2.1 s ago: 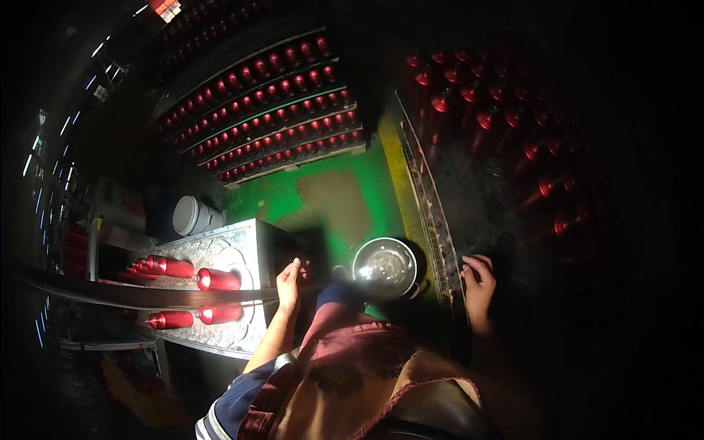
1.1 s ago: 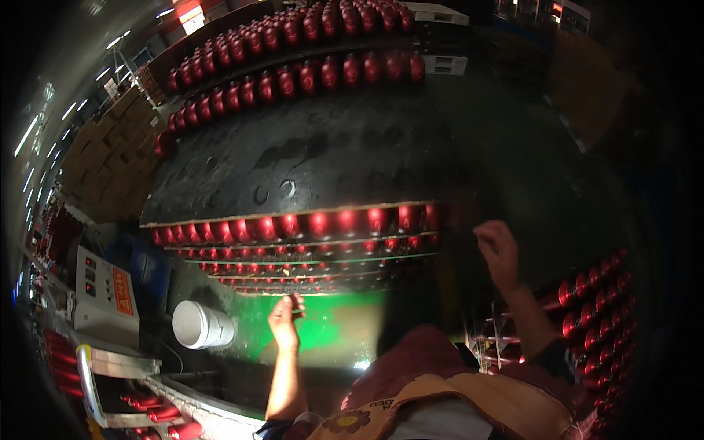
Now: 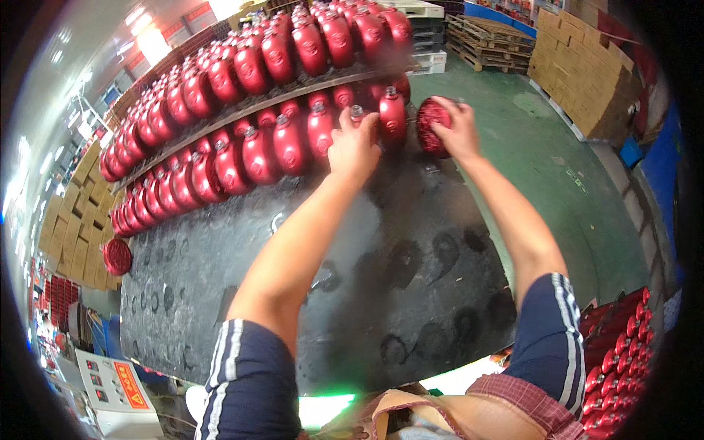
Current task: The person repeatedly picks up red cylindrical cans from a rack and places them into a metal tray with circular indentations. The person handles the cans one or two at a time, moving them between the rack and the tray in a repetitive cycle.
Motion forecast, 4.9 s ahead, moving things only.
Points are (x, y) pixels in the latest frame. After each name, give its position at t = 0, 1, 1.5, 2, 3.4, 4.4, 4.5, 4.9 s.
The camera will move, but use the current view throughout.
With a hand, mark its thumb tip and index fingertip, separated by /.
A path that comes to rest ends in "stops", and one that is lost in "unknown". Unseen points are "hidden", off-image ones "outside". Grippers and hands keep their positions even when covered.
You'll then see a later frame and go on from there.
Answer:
white plastic bucket: (196, 401) (196, 401) (196, 401) (196, 401) (220, 394) (268, 410) (248, 411) (247, 403)
round red bottle: (356, 128) (149, 424) (156, 421) outside outside outside outside hidden
round red bottle: (435, 128) (145, 388) (154, 389) (166, 420) outside outside outside hidden
left hand: (371, 148)/(375, 116) (157, 431)/(156, 418) (169, 426)/(164, 414) outside outside outside outside (163, 394)/(163, 389)
right hand: (434, 125)/(437, 97) (143, 383)/(144, 394) (153, 384)/(152, 395) (153, 417)/(150, 413) (224, 399)/(231, 397) (283, 426)/(283, 425) (247, 425)/(243, 422) (178, 336)/(172, 327)

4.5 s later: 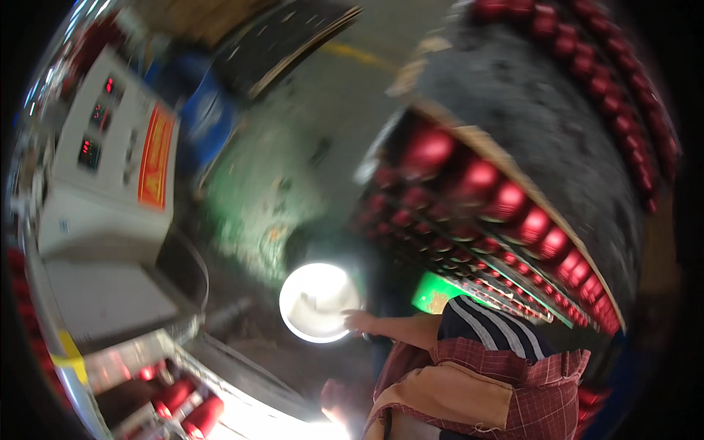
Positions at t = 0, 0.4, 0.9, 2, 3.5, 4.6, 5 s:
white plastic bucket: (320, 301) (229, 227) stops
round red bottle: hidden (612, 62) (601, 59) (339, 285) (278, 423) (142, 329) hidden
round red bottle: hidden (647, 123) (613, 109) (500, 237) (211, 354) (124, 317) hidden
left hand: (332, 389)/(329, 382) (320, 276)/(319, 261) (600, 75)/(603, 60) (303, 288)/(342, 255) (277, 427)/(254, 423) (152, 337)/(145, 328) (142, 134)/(144, 127)
right hand: (344, 336)/(334, 328) (572, 221)/(571, 200) (605, 103)/(610, 92) (503, 217)/(468, 217) (212, 340)/(188, 327) (186, 240)/(174, 239) outside

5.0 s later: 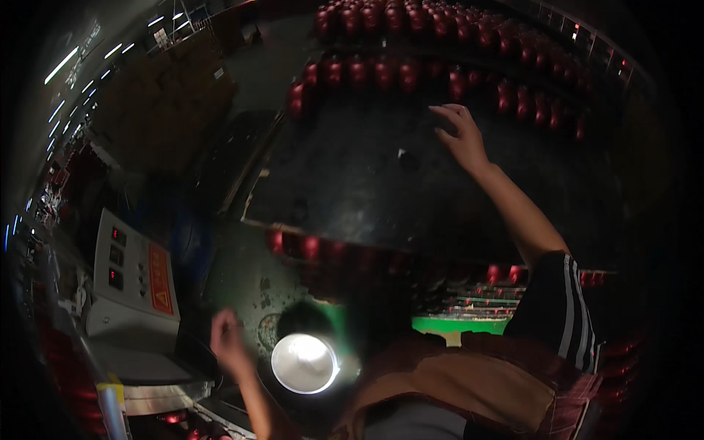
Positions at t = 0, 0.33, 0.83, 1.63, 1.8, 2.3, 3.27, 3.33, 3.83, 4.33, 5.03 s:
round red bottle: (298, 99) (309, 91) (304, 115) (253, 376) (252, 383) (270, 404) outside outside (237, 437) (237, 437) hidden
round red bottle: hidden (406, 78) (418, 89) (275, 331) (271, 336) (272, 326) (218, 434) (216, 434) (179, 410) (179, 410) hidden
round red bottle: hidden hidden hidden hidden hidden outside outside outside (200, 428) (163, 409) hidden
left hand: (232, 320)/(228, 311) (305, 104)/(298, 88) (300, 120)/(293, 99) (244, 380)/(252, 362) (244, 392)/(251, 369) (265, 421)/(263, 400) outside outside outside outside (235, 173)/(230, 153)
right hand: (438, 133)/(433, 110) (395, 78)/(398, 61) (418, 85)/(421, 67) (278, 318)/(258, 333) (273, 324)/(257, 339) (269, 320)/(262, 341) (228, 432)/outside (221, 431)/(209, 438) (212, 434)/(191, 422) (191, 395)/(173, 385) (435, 97)/(437, 72)

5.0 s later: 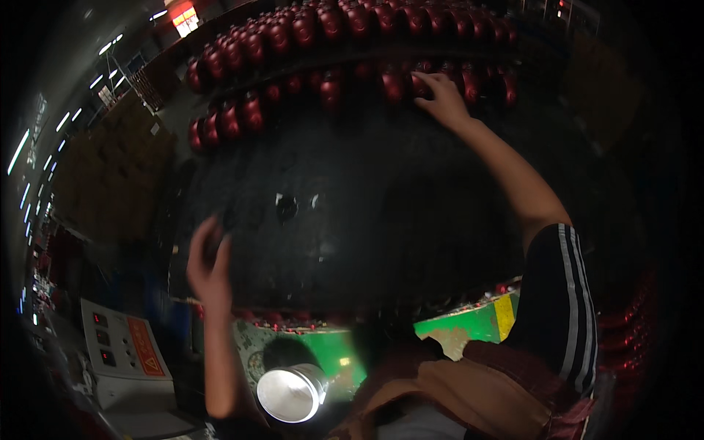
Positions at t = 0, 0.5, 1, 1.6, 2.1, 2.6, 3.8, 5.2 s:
round red bottle: (331, 90) (321, 96) (202, 309) (220, 418) outside outside outside hidden
round red bottle: (394, 85) (388, 87) (288, 203) (208, 380) (215, 393) outside outside hidden
round red bottle: (231, 121) (231, 121) (231, 121) hidden hidden hidden hidden (133, 232)
round red bottle: (253, 113) (253, 113) (253, 113) hidden hidden hidden hidden (237, 167)
left hand: (228, 247)/(215, 225) (340, 107)/(334, 87) (179, 322)/(174, 297) (223, 423)/(222, 404) outside/(241, 429) outside (212, 427)/(211, 422) (140, 241)/(132, 228)
right hand: (416, 102)/(413, 75) (379, 102)/(377, 80) (316, 181)/(310, 162) (218, 361)/(209, 379) (221, 374)/(220, 394) outside (241, 271)/(229, 262) (223, 161)/(226, 140)

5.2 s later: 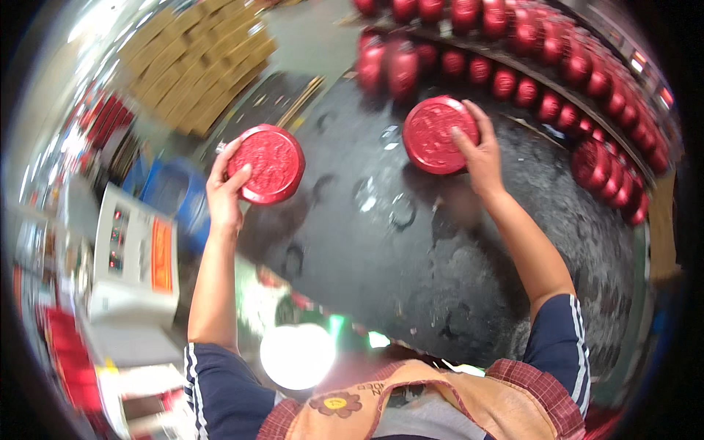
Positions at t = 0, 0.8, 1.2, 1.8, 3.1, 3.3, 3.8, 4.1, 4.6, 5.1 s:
round red bottle: (265, 164) (239, 387) (244, 388) (222, 438) hidden hidden hidden hidden hidden hidden
round red bottle: (440, 135) (239, 351) (248, 341) (181, 417) hidden hidden hidden hidden hidden hidden
round red bottle: (590, 164) (590, 164) (590, 164) (590, 164) (590, 164) (590, 164) (441, 70) (305, 141) (143, 305) (161, 327)
round red bottle: (623, 187) (623, 187) (623, 187) (623, 187) (623, 187) (623, 187) (536, 109) (528, 165) (155, 277) (148, 298)
left hand: (251, 169)/(240, 142) (238, 392)/(243, 373) (241, 394)/(242, 378) outside/(211, 439) (194, 307)/(193, 296) (285, 161)/(294, 128) (451, 96)/(451, 63) (298, 160)/(305, 107) (132, 303)/(140, 286) (156, 331)/(160, 316)
right hand: (452, 129)/(462, 103) (241, 338)/(225, 354) (251, 335)/(240, 347) (189, 417)/(176, 420) (549, 214)/(563, 176) (548, 130)/(559, 103) (511, 119)/(524, 93) (529, 179)/(556, 146) (182, 265)/(188, 234) (166, 289)/(154, 292)

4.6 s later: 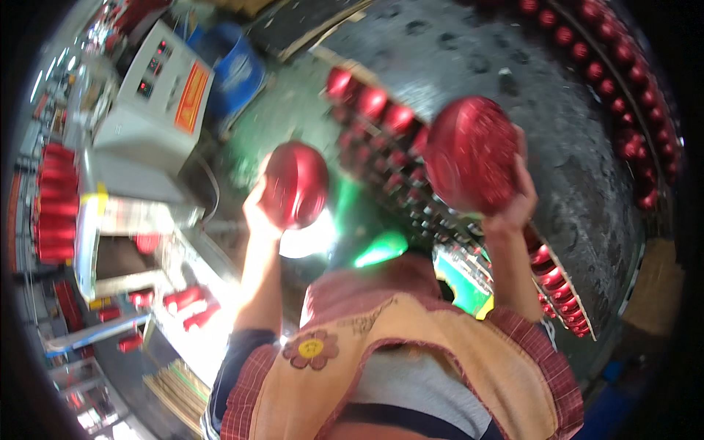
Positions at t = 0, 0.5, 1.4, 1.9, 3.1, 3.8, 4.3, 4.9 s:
round red bottle: (294, 185) (237, 217) (257, 256) (255, 352) hidden hidden hidden hidden
round red bottle: (473, 155) (264, 175) (266, 186) (219, 332) hidden hidden hidden hidden
round red bottle: (557, 14) (557, 14) (557, 14) (557, 14) (557, 14) (581, 85) (580, 98) (415, 241)
round red bottle: (567, 28) (567, 28) (567, 28) (567, 28) (567, 28) (610, 119) (618, 141) (545, 158)
left hand: (259, 181)/(272, 156) (231, 222)/(247, 202) (243, 268)/(254, 248) (270, 358)/(236, 352) (495, 266)/(497, 253) (597, 98)/(605, 84) (591, 108)/(600, 91) (442, 306)/(438, 277)
right hand: (517, 156)/(513, 126) (282, 165)/(261, 169) (286, 171)/(270, 179) (231, 328)/(214, 330) (632, 244)/(641, 232) (616, 128)/(622, 114) (614, 139)/(622, 125) (590, 203)/(570, 196)

